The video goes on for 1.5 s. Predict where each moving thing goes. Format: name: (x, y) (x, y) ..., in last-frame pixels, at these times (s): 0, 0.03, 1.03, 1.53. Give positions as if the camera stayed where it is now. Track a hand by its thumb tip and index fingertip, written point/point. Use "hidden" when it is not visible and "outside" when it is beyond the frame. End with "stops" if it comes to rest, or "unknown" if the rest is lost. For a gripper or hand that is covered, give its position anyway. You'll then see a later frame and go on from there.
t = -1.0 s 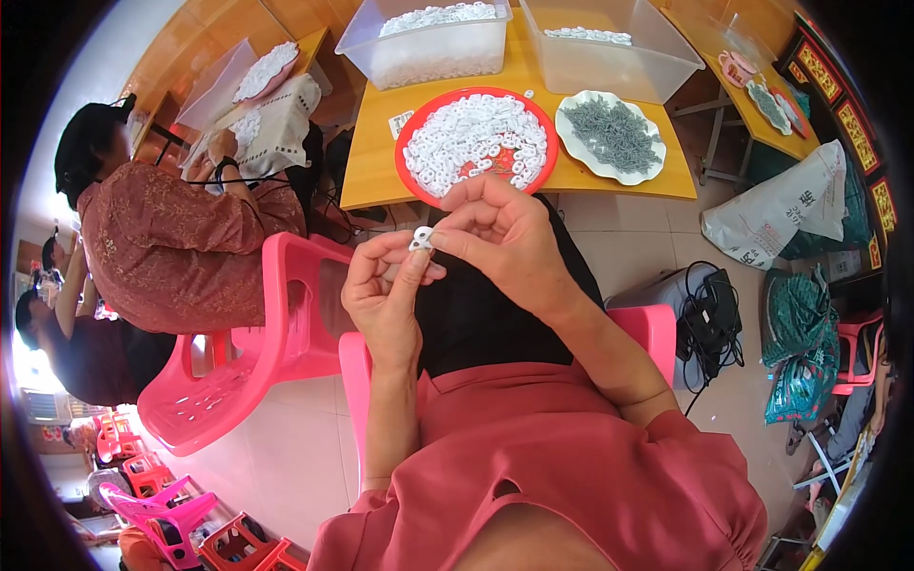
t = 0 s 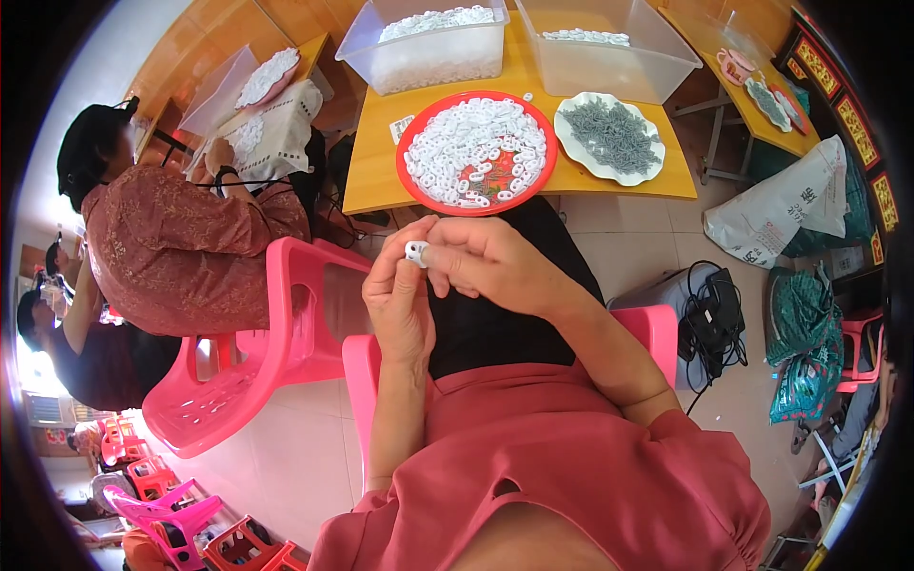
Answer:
right hand: (431, 266)/(433, 284) (429, 271)/(433, 282) (429, 271)/(440, 267) (439, 248)/(429, 278)

